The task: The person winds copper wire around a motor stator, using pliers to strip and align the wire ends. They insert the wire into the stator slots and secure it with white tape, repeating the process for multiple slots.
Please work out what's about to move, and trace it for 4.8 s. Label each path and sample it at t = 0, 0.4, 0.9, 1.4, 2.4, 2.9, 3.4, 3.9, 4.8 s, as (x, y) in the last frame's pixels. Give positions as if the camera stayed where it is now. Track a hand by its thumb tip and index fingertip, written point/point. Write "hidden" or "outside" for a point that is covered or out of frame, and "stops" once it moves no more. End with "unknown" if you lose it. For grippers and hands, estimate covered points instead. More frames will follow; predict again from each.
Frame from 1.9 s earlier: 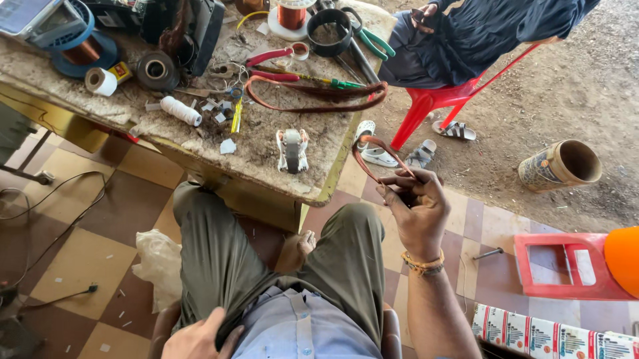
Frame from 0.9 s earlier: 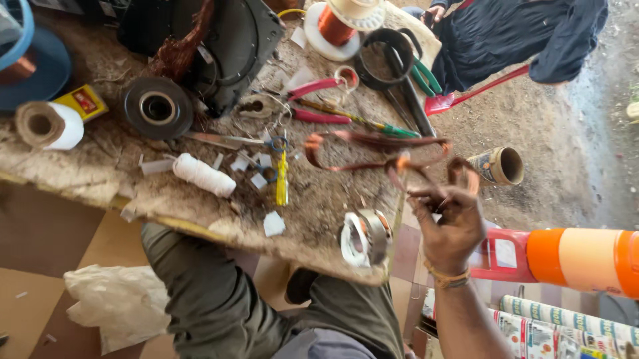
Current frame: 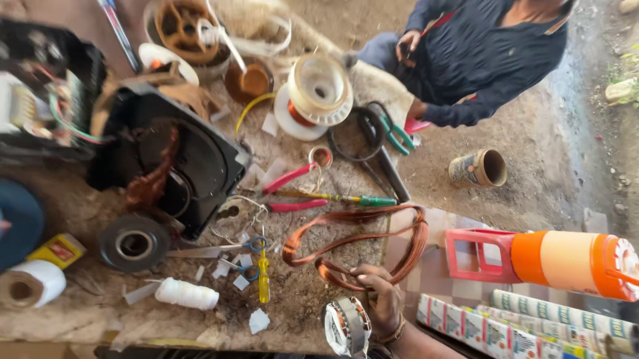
copper wire coil: (374, 261) (378, 265) (382, 268) (391, 271) (453, 340) (477, 347) (457, 341) (456, 336) (440, 337)
right hand: (351, 286)/(365, 274) (360, 280)/(368, 277) (366, 281)/(375, 275) (373, 282)/(382, 274) (427, 357)/(442, 304) outside/(462, 350) (437, 316)/(438, 312) outside/(436, 348) (418, 353)/(426, 324)

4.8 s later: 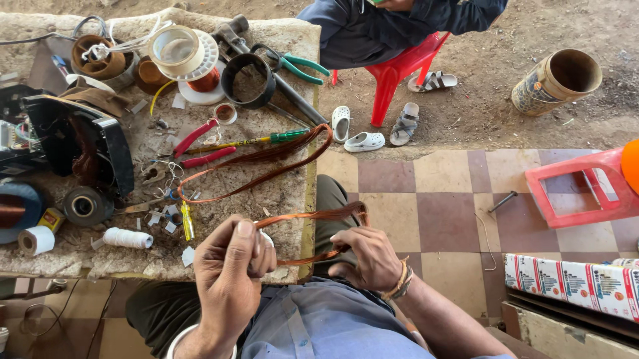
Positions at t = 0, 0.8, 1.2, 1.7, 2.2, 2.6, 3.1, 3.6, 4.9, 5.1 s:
copper wire coil: (310, 234) (320, 234) (321, 236) (336, 230) (354, 221) (356, 215) (334, 221) (325, 206) (313, 213) (311, 213)
motor stator: (264, 242) (264, 242) (264, 242) (264, 242) (264, 242) (264, 242) (264, 242) (264, 242) (249, 253) (249, 253)
left hand: (244, 228)/(256, 252) (262, 232)/(269, 258) (268, 229)/(272, 256) (271, 197)/(306, 200) (321, 165)/(322, 168) (296, 142)/(296, 130) (222, 250)/(222, 235) (226, 259)/(224, 251) (243, 262)/(240, 246) (243, 261)/(245, 245)
right hand: (329, 265)/(336, 237) (339, 227)/(334, 226) (320, 278)/(321, 223) (343, 250)/(347, 224) (355, 237)/(365, 215) (341, 230)/(341, 218) (329, 239)/(320, 221) (323, 225)/(311, 208) (311, 232)/(296, 219) (309, 230)/(294, 217)

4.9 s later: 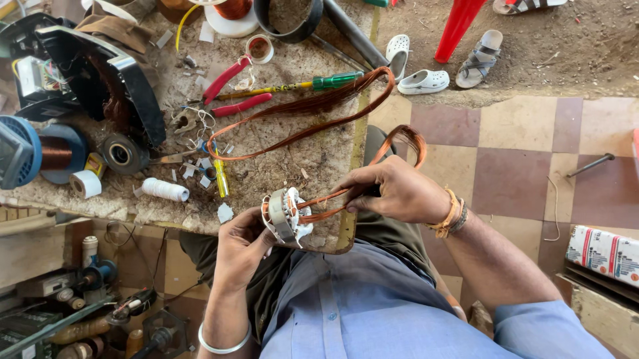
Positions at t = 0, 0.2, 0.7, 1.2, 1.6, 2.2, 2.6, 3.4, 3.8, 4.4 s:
copper wire coil: (359, 184) (356, 184) (353, 183) (352, 185) (350, 187) (340, 193) (326, 199) (319, 201) (316, 205) (296, 211)
left hand: (278, 227)/(275, 209) (278, 226)/(281, 208) (283, 221)/(291, 215) (285, 222)/(295, 219) (284, 222)/(294, 222) (269, 223)/(281, 209) (253, 218)/(261, 234) (252, 215)/(261, 228) (241, 218)/(247, 232) (208, 227)/(212, 239)
right hand: (355, 206)/(338, 190) (353, 204)/(336, 187) (352, 210)/(329, 182) (352, 208)/(331, 177) (349, 207)/(332, 184) (337, 210)/(324, 191) (324, 216)/(316, 198) (320, 215)/(309, 200) (317, 220)/(305, 194) (313, 222)/(303, 196)

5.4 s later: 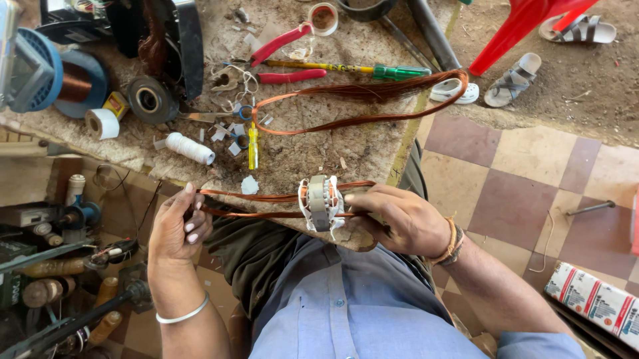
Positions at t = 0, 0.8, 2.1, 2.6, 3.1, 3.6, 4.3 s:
copper wire coil: (285, 202) (260, 208) (260, 204) (261, 202) (276, 192) (278, 186) (269, 191)
left hand: (187, 186)/(195, 206) (154, 194)/(171, 208) (173, 197)/(185, 194) (270, 240)/(262, 210) (295, 225)/(292, 214) (284, 219)/(298, 204) (285, 214)/(291, 201)
right hand: (358, 223)/(353, 196) (360, 218)/(350, 206) (360, 215)/(349, 207) (356, 217)/(345, 208) (356, 223)/(348, 204) (363, 220)/(356, 201) (359, 219)/(349, 197)

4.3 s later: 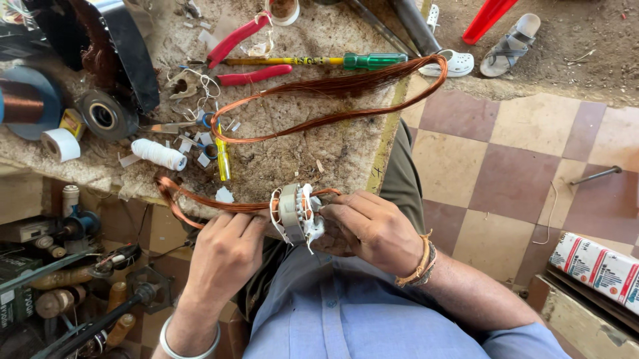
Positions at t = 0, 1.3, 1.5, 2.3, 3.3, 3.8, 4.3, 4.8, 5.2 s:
copper wire coil: (238, 207) (234, 203) stops
left hand: (261, 228)/(266, 214) (270, 220)/(274, 209) (270, 222)/(274, 208) (268, 225)/(272, 213) (274, 226)/(277, 210) (279, 226)/(281, 209) (281, 225)/(282, 209) (280, 223)/(279, 210) (283, 220)/(280, 209)
right hand: (337, 230)/(324, 208) (334, 224)/(326, 201) (339, 227)/(331, 202) (335, 229)/(322, 205) (325, 223)/(322, 202) (322, 236)/(321, 200) (328, 233)/(325, 202) (319, 233)/(323, 200) (326, 227)/(326, 209)

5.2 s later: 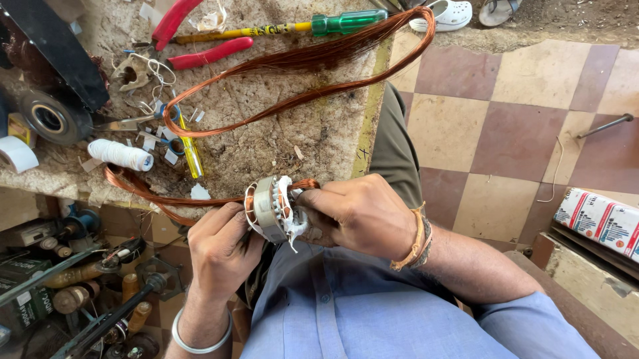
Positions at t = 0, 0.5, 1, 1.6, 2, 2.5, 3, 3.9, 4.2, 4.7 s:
left hand: (264, 216)/(258, 206) (260, 223)/(254, 209) (263, 217)/(257, 204) (262, 226)/(258, 208) (264, 220)/(258, 206) (265, 221)/(260, 204) (263, 223)/(259, 210) (260, 216)/(263, 211) (261, 218)/(262, 214) (260, 230)/(264, 216)
right hand: (308, 222)/(307, 202) (308, 217)/(301, 197) (302, 214)/(299, 195) (302, 222)/(299, 197) (316, 223)/(300, 196) (309, 229)/(306, 204) (327, 218)/(303, 202) (328, 215)/(307, 197) (326, 216)/(307, 195) (332, 214)/(312, 197)

